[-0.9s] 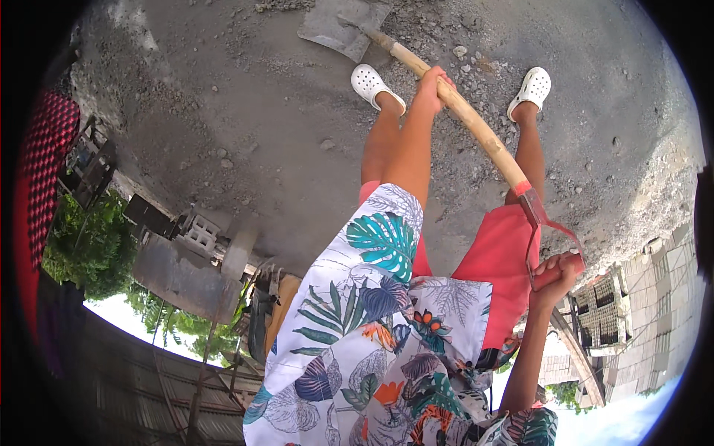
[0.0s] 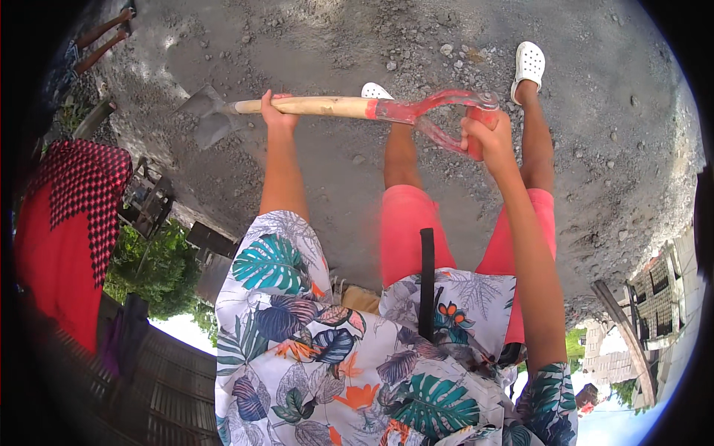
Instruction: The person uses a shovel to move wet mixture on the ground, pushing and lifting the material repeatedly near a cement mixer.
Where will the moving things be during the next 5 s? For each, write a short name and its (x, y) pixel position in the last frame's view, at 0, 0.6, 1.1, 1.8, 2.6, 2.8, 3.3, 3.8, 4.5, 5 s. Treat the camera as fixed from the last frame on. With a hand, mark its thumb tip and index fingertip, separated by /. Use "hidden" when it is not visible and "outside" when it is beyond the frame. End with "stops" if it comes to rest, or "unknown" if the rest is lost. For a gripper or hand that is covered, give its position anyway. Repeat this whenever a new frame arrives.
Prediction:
wooden shovel with red D-grip: (312, 106) (518, 110) (501, 124) (507, 125) (355, 94) (315, 140) (423, 112) (446, 77) (411, 113) (512, 107)
left hand: (271, 92)/(273, 101) (519, 91)/(518, 96) (503, 107)/(503, 111) (497, 101)/(497, 106) (334, 75)/(333, 79) (285, 124)/(284, 128) (400, 93)/(400, 96) (449, 55)/(450, 57) (394, 87)/(392, 89) (502, 87)/(498, 88)
right hand: (464, 122)/(467, 123) (656, 243)/(656, 243) (624, 266)/(625, 262) (630, 252)/(629, 251) (505, 116)/(510, 120) (438, 146)/(444, 146) (576, 176)/(574, 176) (593, 228)/(589, 229) (564, 184)/(561, 188) (630, 241)/(627, 240)

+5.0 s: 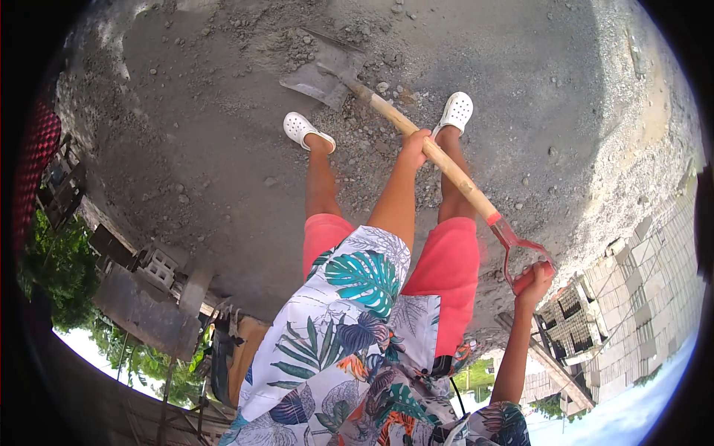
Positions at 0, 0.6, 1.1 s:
wooden shovel with red D-grip: (427, 146) (184, 198) (200, 274)
left hand: (421, 129)/(417, 130) (184, 180)/(188, 174) (191, 231)/(200, 238)
right hand: (536, 262)/(532, 262) (303, 240)/(300, 230) (249, 321)/(247, 302)

